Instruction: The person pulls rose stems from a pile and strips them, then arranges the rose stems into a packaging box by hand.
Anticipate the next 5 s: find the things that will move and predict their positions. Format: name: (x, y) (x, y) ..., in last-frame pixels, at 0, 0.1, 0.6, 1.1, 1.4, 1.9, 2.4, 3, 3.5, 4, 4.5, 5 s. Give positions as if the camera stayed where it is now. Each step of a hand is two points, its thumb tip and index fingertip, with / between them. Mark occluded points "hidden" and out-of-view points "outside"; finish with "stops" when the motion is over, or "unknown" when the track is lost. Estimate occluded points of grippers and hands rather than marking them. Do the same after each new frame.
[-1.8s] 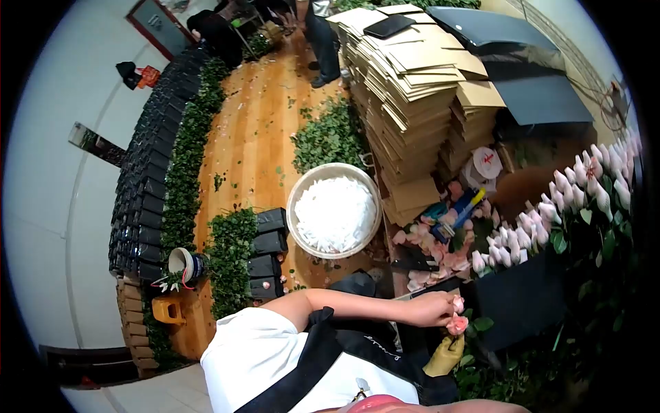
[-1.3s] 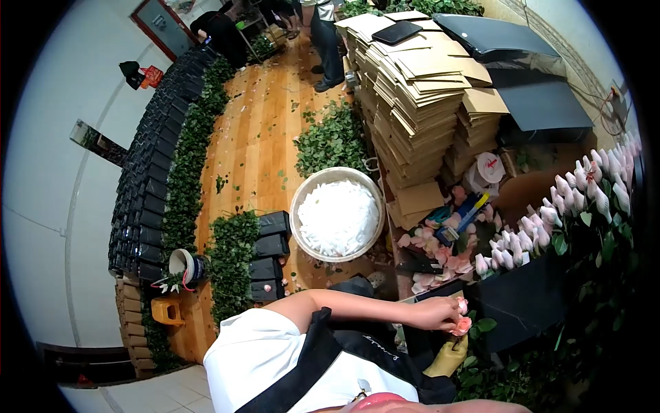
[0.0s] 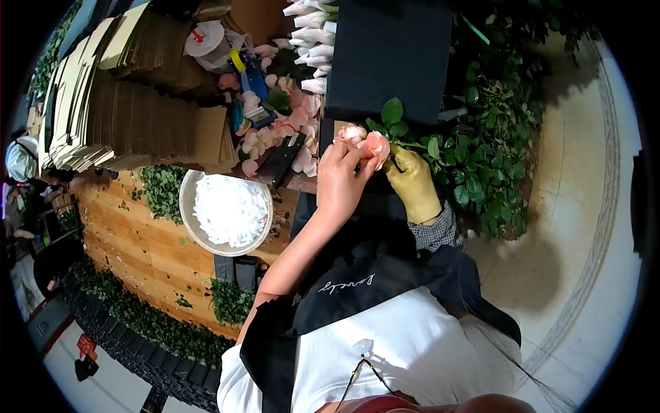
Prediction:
open pink rose with leafy stem: (376, 149) (380, 147) (383, 147) (385, 150) (388, 145) (390, 143) (385, 144) (388, 144) (385, 146) (383, 144) (346, 147) (348, 145)
left hand: (373, 163)/(365, 155) (374, 161)/(366, 154) (372, 159)/(369, 149) (383, 161)/(374, 150) (386, 158)/(380, 152) (391, 156)/(385, 153) (325, 128)/(322, 119) (375, 159)/(374, 147) (372, 150)/(370, 139) (290, 137)/(286, 143) (324, 144)/(331, 129) (339, 155)/(336, 124)
right hand: (382, 159)/(382, 144) (382, 159)/(383, 145) (386, 159)/(383, 145) (385, 157)/(383, 143) (388, 157)/(388, 141) (388, 159)/(392, 140) (388, 156)/(388, 144) (390, 156)/(389, 142) (388, 155)/(387, 139) (385, 155)/(386, 142) (369, 151)/(370, 143) (369, 145)/(370, 138)

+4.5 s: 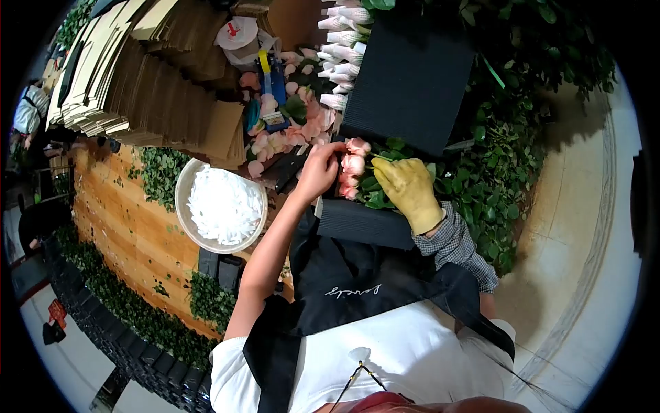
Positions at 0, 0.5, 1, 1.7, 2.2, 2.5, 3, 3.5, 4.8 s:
left hand: (334, 158)/(342, 145) (346, 171)/(348, 141) (352, 157)/(344, 141) (323, 158)/(330, 143) (325, 178)/(331, 171) (325, 181)/(331, 173) (332, 175)/(334, 160) (350, 193)/(352, 172) (357, 162)/(348, 146)
right hand: (377, 172)/(378, 164) (375, 166)/(378, 159) (369, 167)/(379, 165) (372, 175)/(375, 166) (358, 199)/(367, 183) (351, 190)/(361, 182) (352, 201)/(365, 184) (357, 192)/(362, 177) (374, 164)/(379, 148)

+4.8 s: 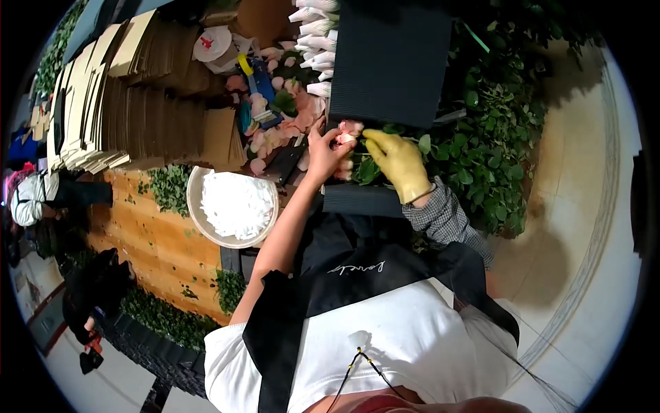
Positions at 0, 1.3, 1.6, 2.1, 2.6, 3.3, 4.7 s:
black corrugated wrapping sheet: (386, 95) (386, 95) (386, 95) (383, 162) (364, 141) (371, 128) (374, 129)
small brown cardboard piece: (219, 135) (219, 135) (219, 135) (219, 135) (222, 125) (334, 164) (349, 139)
left hand: (353, 144)/(341, 131) (371, 173)/(360, 170) (366, 173)/(353, 166) (387, 183)/(383, 173) (235, 151)/(221, 134) (330, 162)/(339, 154) (352, 162)/(349, 162)
right hand: (367, 147)/(370, 130) (354, 145)/(357, 133) (443, 92)/(456, 78) (363, 148)/(353, 129) (363, 171)/(351, 139) (359, 169)/(348, 143) (366, 168)/(354, 137)

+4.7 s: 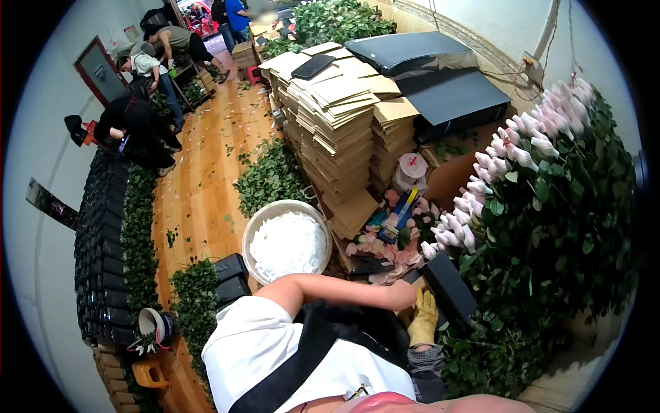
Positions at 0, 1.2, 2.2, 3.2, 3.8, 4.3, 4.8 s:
black corrugated wrapping sheet: (431, 297) (428, 298) (434, 311) stops
leafy rose with white net sleeve: hidden hidden hidden (538, 283) (427, 338) (419, 342) (422, 341)
left hand: (403, 303)/(401, 301) (405, 307)/(402, 303) (403, 314)/(402, 308) (406, 313)/(404, 305) (427, 288)/(414, 298) (398, 311)/(407, 310) (409, 306)/(407, 304)
right hand: (406, 313)/(420, 290) (399, 305)/(420, 287) (513, 296)/(519, 290) (523, 304)/(539, 299) (440, 362)/(442, 357) (418, 367)/(434, 357) (494, 290)/(498, 283)

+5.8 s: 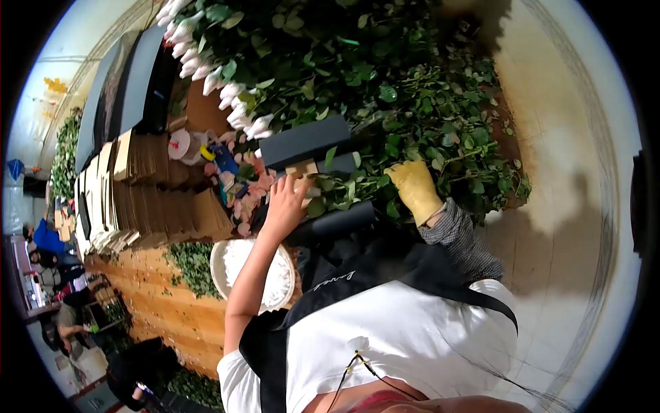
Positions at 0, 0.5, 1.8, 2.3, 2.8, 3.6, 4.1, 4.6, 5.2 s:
leafy rose with white net sleeve: hidden hidden hidden hidden (299, 44) (351, 80) (366, 169) (390, 147) (380, 158)
left hand: (304, 206)/(308, 183) (308, 206)/(316, 188) (307, 204)/(309, 188) (309, 205)/(307, 190) (308, 205)/(306, 191) (309, 202)/(307, 185) (306, 202)/(309, 188) (305, 203)/(304, 175) (336, 185)/(329, 161)
right hand: (399, 178)/(388, 171) (364, 116)/(359, 99) (367, 89)/(372, 80) (337, 84)/(334, 77) (325, 53)/(322, 48) (410, 86)/(401, 75) (397, 164)/(395, 163) (436, 167)/(436, 158) (429, 164)/(412, 155)

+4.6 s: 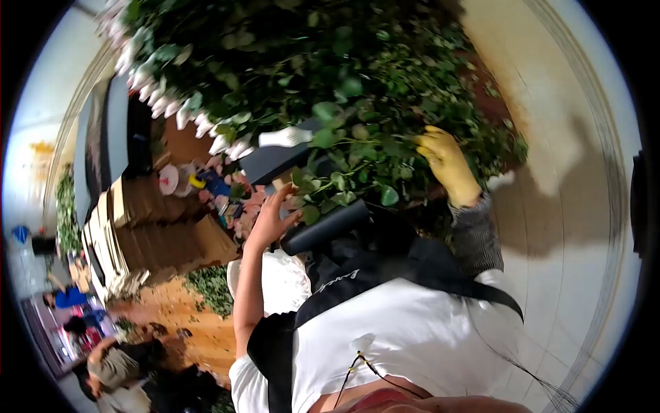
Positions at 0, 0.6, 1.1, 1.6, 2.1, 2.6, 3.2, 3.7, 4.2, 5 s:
leafy rose with white net sleeve: (366, 138) (354, 154) (364, 152) (516, 193) hidden hidden hidden hidden hidden hidden
leafy rose with white net sleeve: hidden hidden hidden hidden (283, 99) (282, 94) (324, 148) (341, 164) stops
left hand: (297, 211)/(290, 185) (310, 193)/(294, 172) (312, 182)/(301, 155) (298, 215)/(296, 193) (302, 211)/(299, 195) (304, 210)/(299, 194) (299, 210)/(292, 192) (298, 210)/(296, 196) (299, 211)/(300, 196) (303, 211)/(300, 195)
right hand: (418, 148)/(415, 140) (410, 147)/(389, 142) (425, 137)/(408, 130) (506, 187)/(519, 191) (314, 88)/(303, 79) (310, 71)/(311, 76) (369, 117)/(349, 110) (374, 151)/(363, 147) (352, 112)/(350, 112) (380, 86)/(384, 76)

